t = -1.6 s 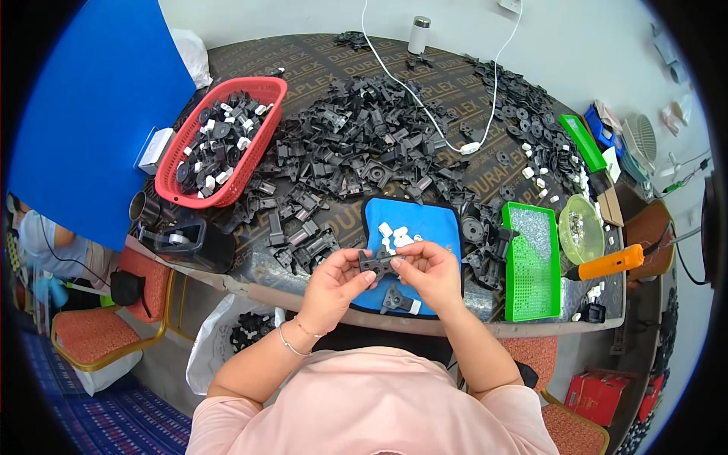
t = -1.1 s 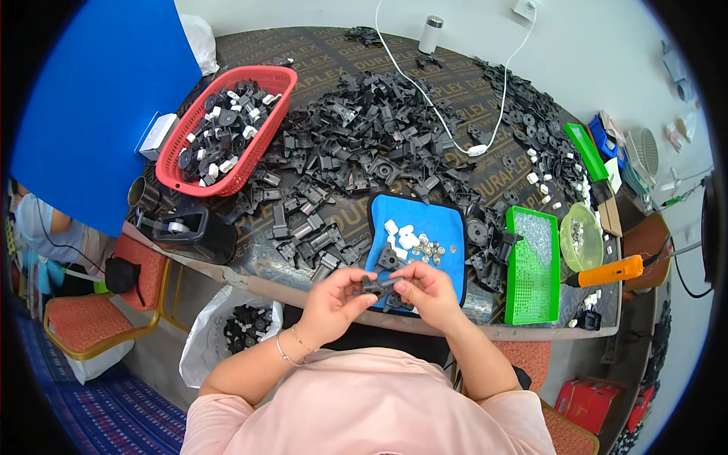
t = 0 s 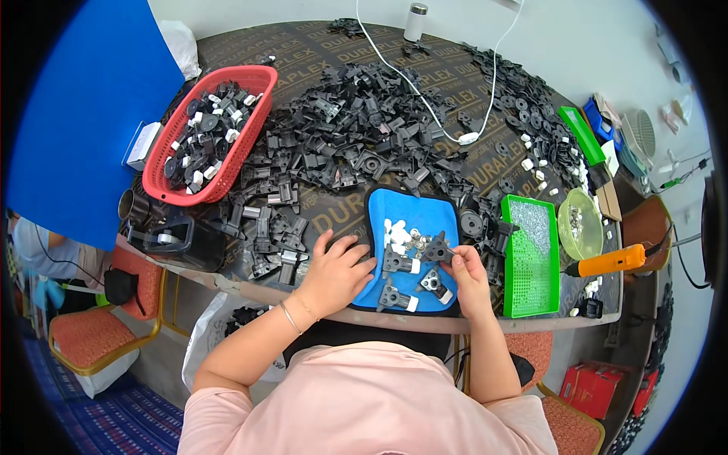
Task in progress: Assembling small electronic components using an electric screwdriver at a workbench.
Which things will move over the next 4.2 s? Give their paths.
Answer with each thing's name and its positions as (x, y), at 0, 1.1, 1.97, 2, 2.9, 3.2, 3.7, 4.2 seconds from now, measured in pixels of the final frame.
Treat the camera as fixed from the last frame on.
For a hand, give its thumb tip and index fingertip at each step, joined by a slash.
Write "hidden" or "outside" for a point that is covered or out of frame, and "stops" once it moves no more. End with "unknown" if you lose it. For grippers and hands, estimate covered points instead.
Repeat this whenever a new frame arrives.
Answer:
black plastic housing with triangular plate: (437, 249) (338, 241) hidden hidden (357, 245) (356, 256) (360, 268) (360, 268)
black plastic housing: hidden hidden hidden hidden hidden hidden (357, 209) (349, 237)
small white plastic cap: hidden hidden hidden hidden (370, 256) (373, 273) stops
left hand: (367, 278)/(372, 264) (340, 248)/(339, 232) (365, 258)/(370, 252) (365, 258)/(371, 252) (358, 257)/(357, 236) (359, 262)/(347, 235) (353, 221)/(352, 200) (343, 246)/(344, 226)
right hand: (455, 255)/(449, 253) (376, 249)/(384, 237) (384, 259)/(386, 238) (386, 259)/(388, 237) (381, 206)/(372, 192) (361, 185)/(360, 175) (417, 222)/(415, 200) (492, 194)/(489, 183)

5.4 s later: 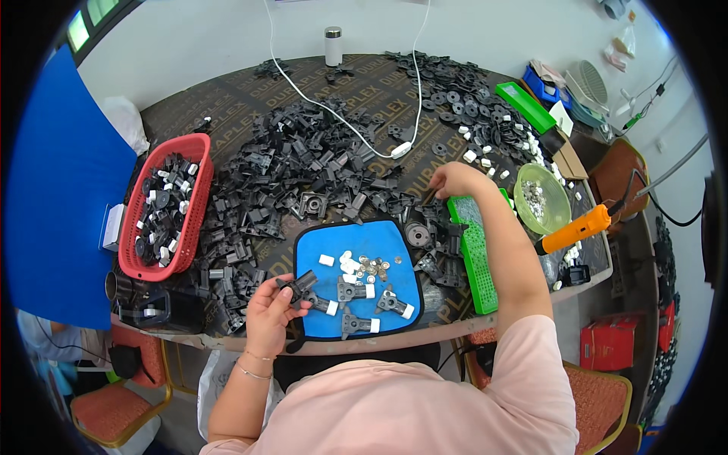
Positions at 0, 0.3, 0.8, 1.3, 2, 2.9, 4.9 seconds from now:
black plastic housing: (299, 286) (309, 287) (343, 296) (337, 307) (343, 306) (339, 250) (343, 237)
left hand: (287, 288)/(290, 276) (291, 286)/(301, 277) (299, 274)/(342, 278) (304, 294)/(336, 291) (332, 317)/(333, 298) (333, 258)/(333, 240) (301, 250)/(301, 233)
right hand: (437, 196)/(435, 181) (435, 184)/(431, 176) (377, 296)/(373, 295) (375, 313)/(364, 307) (364, 311)/(355, 291) (355, 258)/(348, 247) (378, 217)/(376, 200)

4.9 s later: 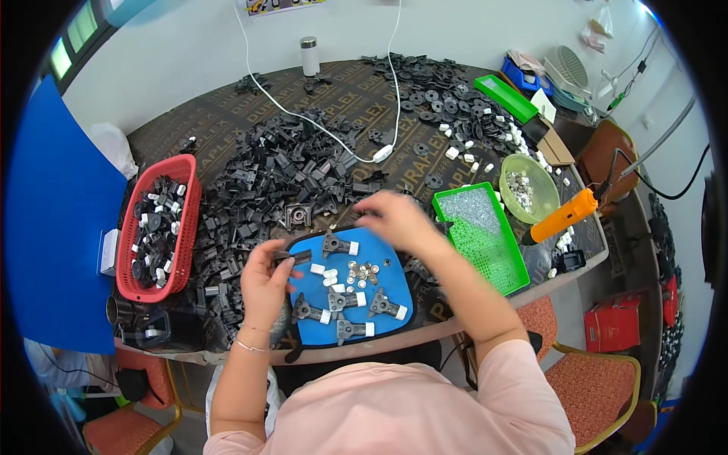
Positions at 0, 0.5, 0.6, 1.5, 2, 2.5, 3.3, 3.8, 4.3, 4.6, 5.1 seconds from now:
black plastic housing: (291, 257) (285, 275) (280, 275) (293, 263) (319, 285) (324, 311) (324, 266) (311, 260) (298, 253) (319, 253) (355, 240)
small white plastic cap: (317, 268) (317, 268) (317, 268) (317, 268) (317, 268) (317, 268) hidden hidden (316, 258) (337, 259) (369, 245)
left hand: (293, 260)/(292, 244) (284, 280)/(281, 266) (277, 281)/(276, 266) (264, 261)/(287, 251) (284, 277)/(310, 267) (321, 319)/(319, 301) (324, 273)/(325, 255) (330, 275)/(335, 266) (303, 259)/(295, 244) (318, 256)/(310, 245) (350, 237)/(335, 222)
right hand: (366, 221)/(363, 205) (401, 188)/(401, 182) (392, 164)/(391, 159) (363, 134)/(368, 124) (327, 267)/(330, 254) (340, 309)/(341, 297) (342, 274)/(336, 264) (343, 275)/(343, 264) (349, 255)/(347, 236) (346, 250)/(341, 233) (391, 210)/(383, 197)

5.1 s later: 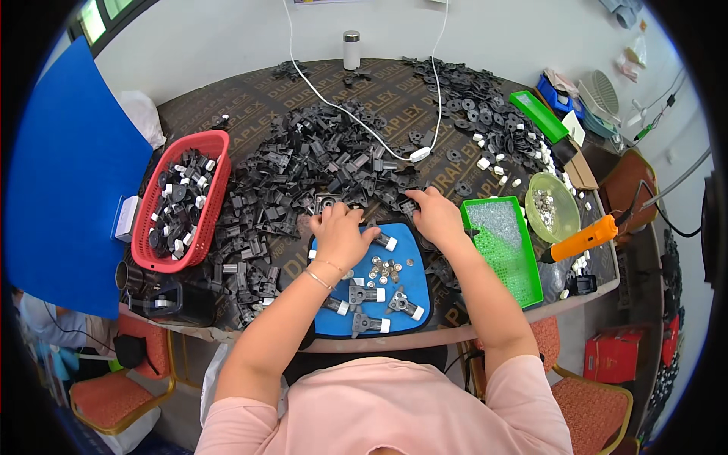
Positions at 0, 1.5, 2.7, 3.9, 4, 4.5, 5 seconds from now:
black plastic housing: (379, 237) hidden (336, 240) stops
black plastic housing: hidden (326, 236) (320, 270) (341, 263) stops
small white plastic cap: (391, 243) hidden (353, 248) stops
small white plastic cap: hidden (345, 274) (348, 272) (357, 264) stops
left hand: (374, 233)/(361, 217) (305, 231)/(320, 226) (316, 272)/(317, 254) (340, 264)/(327, 259) (339, 269)/(326, 265) (317, 261)/(320, 251) (316, 261)/(319, 252)
right hand: (417, 212)/(410, 198) (398, 143)/(388, 127) (360, 270)/(351, 258) (388, 252)/(383, 241) (388, 252)/(384, 240) (387, 240)/(383, 228) (412, 155)/(411, 148)

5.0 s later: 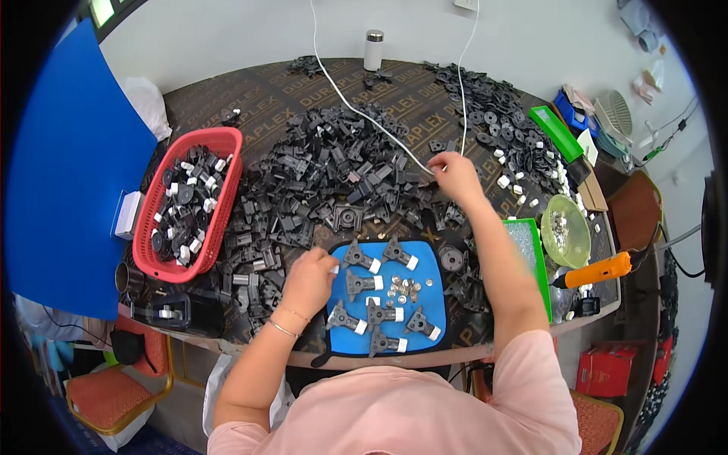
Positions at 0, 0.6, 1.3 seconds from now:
right hand: (434, 169)/(433, 162) (427, 138)/(433, 124) (358, 208)/(359, 190)

